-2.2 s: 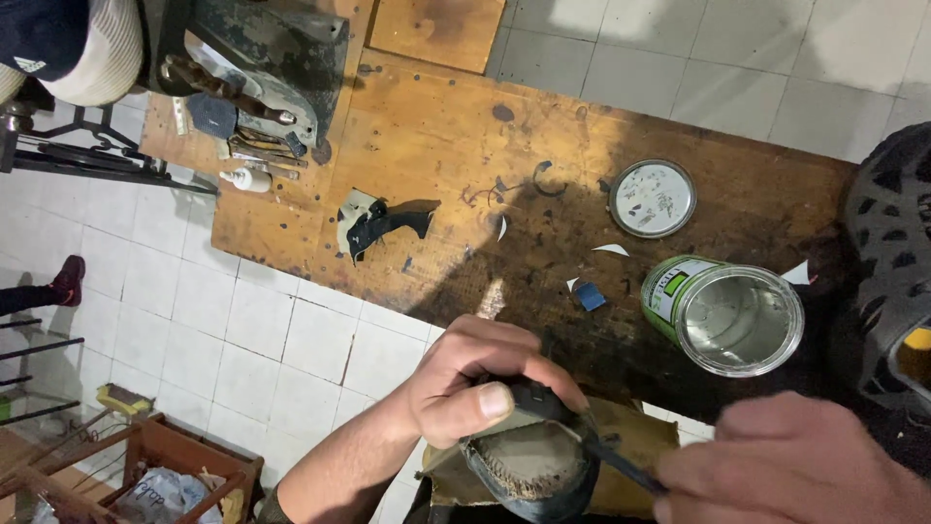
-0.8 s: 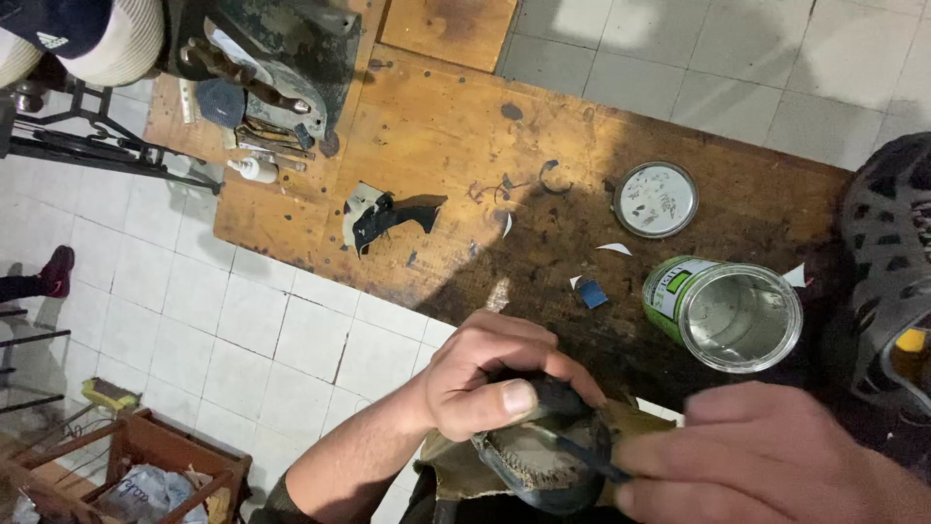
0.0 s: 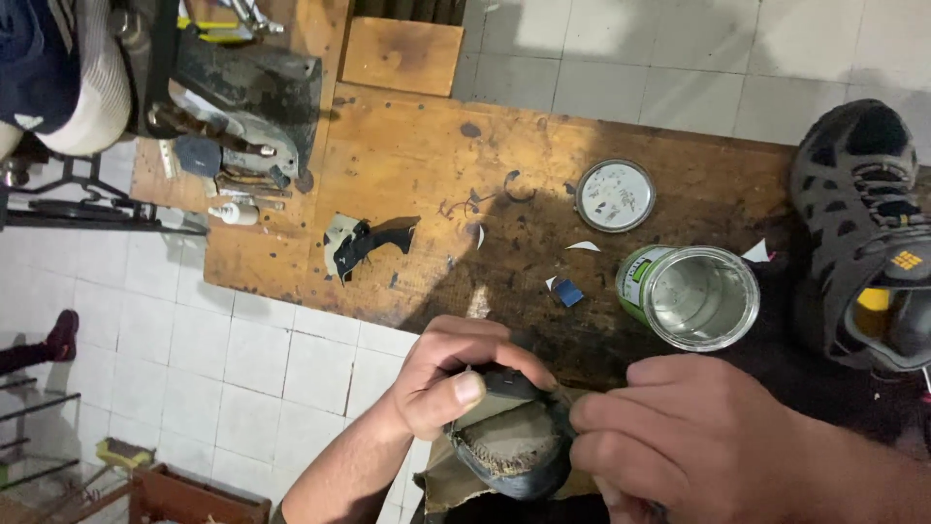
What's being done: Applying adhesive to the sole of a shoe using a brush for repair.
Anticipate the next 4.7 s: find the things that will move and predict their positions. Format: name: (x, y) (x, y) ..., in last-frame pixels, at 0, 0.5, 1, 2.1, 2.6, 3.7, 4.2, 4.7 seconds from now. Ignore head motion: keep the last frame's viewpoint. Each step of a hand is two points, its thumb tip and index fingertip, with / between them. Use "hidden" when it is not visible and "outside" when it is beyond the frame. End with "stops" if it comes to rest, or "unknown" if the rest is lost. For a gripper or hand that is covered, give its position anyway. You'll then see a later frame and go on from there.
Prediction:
gray hiking shoe with peeling sole: (512, 431) (525, 413) (538, 402) (515, 377) (515, 388) (568, 411) (522, 462) (543, 470)
thin dark-handled brush: (582, 422) (678, 449) (651, 432) (837, 366) (820, 388) (780, 314) hidden hidden
left hand: (478, 387)/(540, 382) (481, 375)/(541, 370) (491, 351)/(546, 354) (466, 289)/(533, 286) (463, 315)/(535, 317) (531, 416)/(584, 421) (515, 426)/(570, 419) (525, 448)/(583, 430)
right hand: (591, 467)/(587, 453) (695, 480)/(711, 486) (651, 448)/(650, 437) outside outside/(913, 397) (801, 325)/(799, 315) unknown

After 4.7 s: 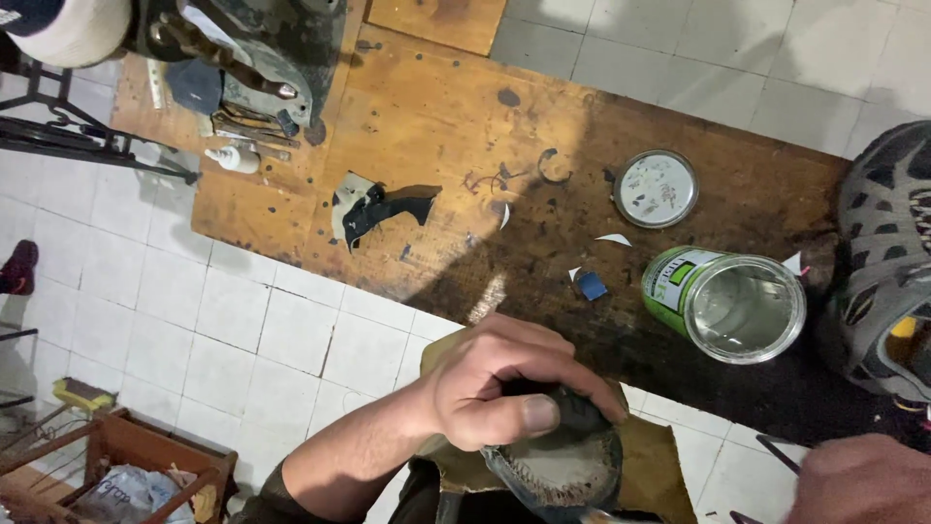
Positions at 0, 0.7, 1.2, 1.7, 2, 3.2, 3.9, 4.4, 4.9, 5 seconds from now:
gray hiking shoe with peeling sole: (560, 448) (566, 467) (579, 476) (583, 476) (581, 468) (573, 467) (581, 449) (614, 409) (633, 394) (632, 394)
thin dark-handled brush: hidden (684, 500) (655, 501) (648, 495) (633, 482) (627, 494) (660, 479) (864, 378) (769, 292) (761, 291)
left hand: (545, 424)/(604, 411) (562, 438)/(615, 422) (569, 448)/(617, 423) (572, 448)/(614, 424) (570, 446)/(612, 416) (560, 441)/(606, 418) (561, 432)/(600, 409) (588, 420)/(605, 408) (607, 404)/(618, 408) (606, 405)/(619, 407)

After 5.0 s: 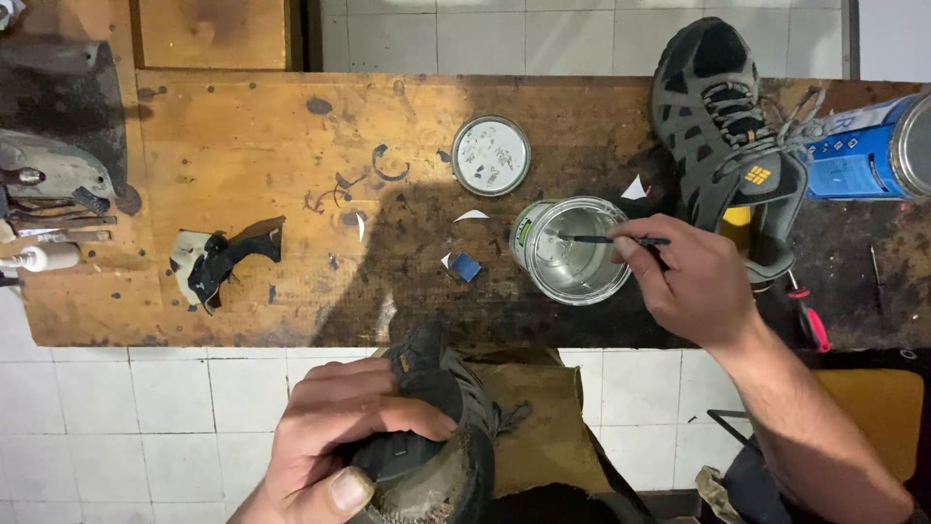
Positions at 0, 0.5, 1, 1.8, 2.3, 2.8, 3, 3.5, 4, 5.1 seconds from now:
gray hiking shoe with peeling sole: (432, 434) (416, 451) (398, 492) (410, 480) (411, 471) (411, 471) (410, 470) (415, 484) (406, 480) (424, 470)
thin dark-handled brush: (610, 239) (747, 238) (605, 490) (498, 501) (489, 468) (521, 479) (515, 481) (534, 473) (517, 485) (535, 476)
left hand: (371, 478)/(441, 440) (365, 482)/(438, 431) (353, 494)/(429, 441) (359, 502)/(433, 445) (358, 492)/(432, 434) (357, 492)/(430, 434) (355, 491)/(430, 434) outside/(445, 457) (355, 514)/(428, 451) (365, 505)/(440, 440)
right hand: (624, 246)/(623, 231) (798, 219)/(777, 209) (692, 489)/(689, 486) (526, 519)/(494, 506) (513, 503)/(495, 487) (560, 504)/(535, 501) (562, 500)/(531, 499) (578, 508)/(548, 487) (567, 509)/(540, 492) (588, 508)/(559, 499)

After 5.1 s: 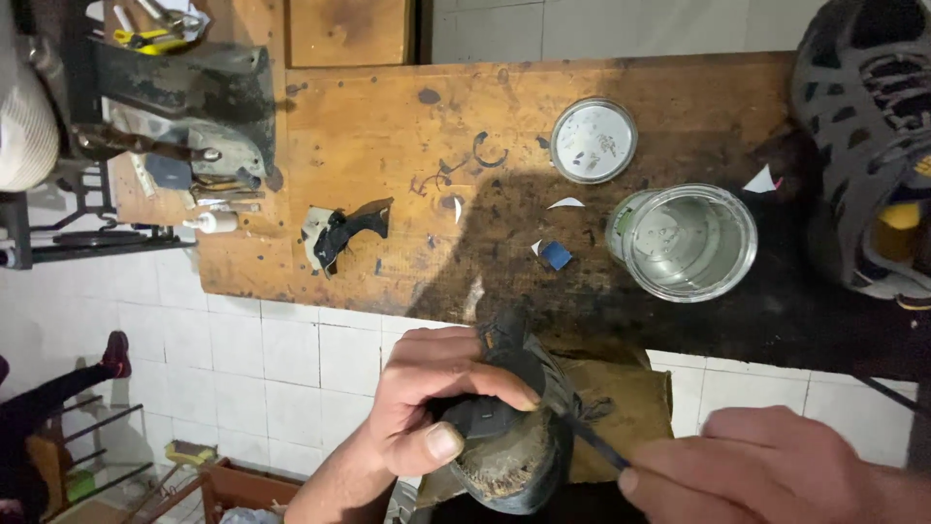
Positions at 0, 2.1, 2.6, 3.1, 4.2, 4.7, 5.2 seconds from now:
gray hiking shoe with peeling sole: (512, 422) (478, 478) (472, 481) stops
thin dark-handled brush: (620, 463) hidden (637, 457) (625, 465) (613, 491) (592, 481) (603, 485)
left hand: (461, 437)/(528, 402) (456, 464)/(525, 431) (454, 464)/(518, 430) (450, 467)/(515, 431) stops

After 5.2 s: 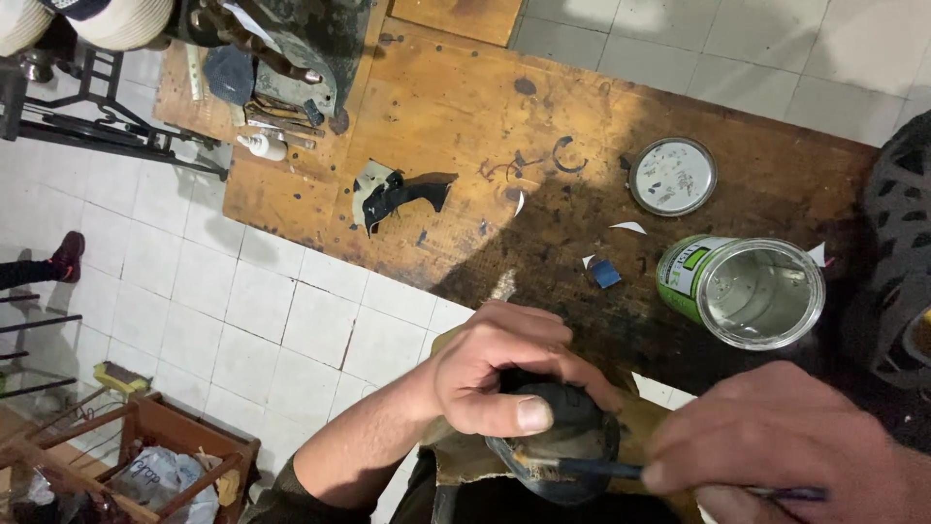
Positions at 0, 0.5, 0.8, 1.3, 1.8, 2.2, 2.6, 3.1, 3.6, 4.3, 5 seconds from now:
gray hiking shoe with peeling sole: (556, 437) (558, 439) (558, 440) (561, 438) (581, 408) (629, 395) (626, 394) (599, 396) (569, 426) (560, 427) (569, 421)
thin dark-handled brush: (669, 476) (697, 469) (667, 466) (653, 465) (769, 365) (835, 309) (807, 295) outside (831, 519) (727, 430) (688, 454)
left hand: (543, 421)/(599, 402) (546, 423)/(601, 403) (542, 422)/(597, 404) (542, 419)/(596, 402) (560, 406)/(604, 395) (600, 395)/(626, 392) (596, 396)/(623, 394) (569, 395)/(601, 387) (545, 413)/(597, 399) (538, 423)/(592, 407) (543, 424)/(592, 411)
right hand: (701, 491)/(678, 489) (705, 487)/(688, 475) (678, 477)/(657, 462) (684, 484)/(657, 469) outside (856, 318)/(846, 304) (827, 302)/(820, 294) outside (849, 518)/outside (788, 431)/(739, 431) (730, 454)/(695, 458)

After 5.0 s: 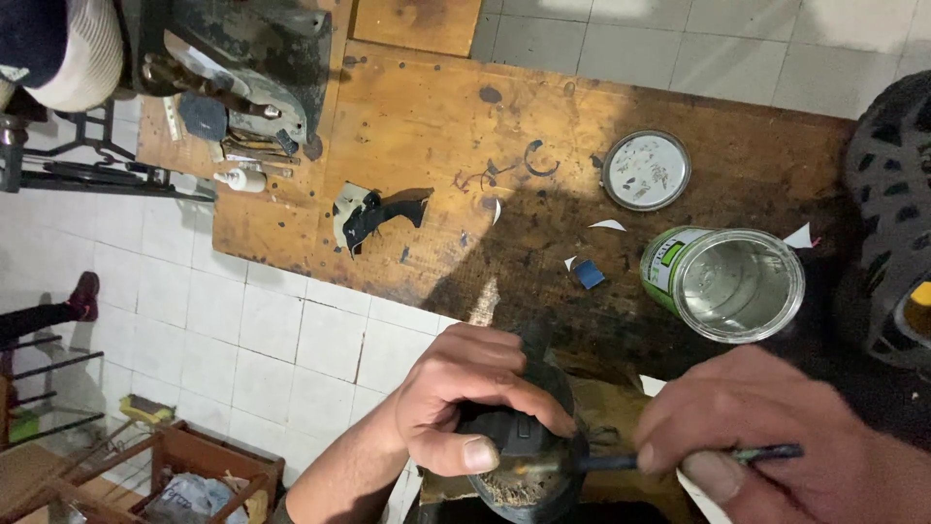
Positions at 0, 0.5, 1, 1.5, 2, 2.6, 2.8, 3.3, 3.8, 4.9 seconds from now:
gray hiking shoe with peeling sole: (527, 441) (534, 442) (534, 445) (535, 440) (537, 441) (536, 447) (533, 447) (537, 444) (555, 411) (580, 426)
thin dark-handled brush: (662, 460) (694, 463) (688, 493) (687, 493) (637, 494) (627, 502) (639, 500) (687, 480) hidden (878, 282)
left hand: (494, 449)/(555, 425) (497, 455)/(558, 429) (503, 456)/(560, 428) (494, 456)/(556, 429) (500, 459)/(558, 428) (503, 460)/(562, 429) (502, 461)/(560, 430) (498, 457)/(559, 429) (509, 444)/(565, 422) (544, 439)/(607, 416)
right hand: (703, 458)/(668, 464) (701, 476)/(679, 472) (703, 504)/(685, 503) (698, 500)/(683, 495) outside/(663, 510) outside/(649, 510) outside/(663, 516) (720, 505)/(707, 500) unknown

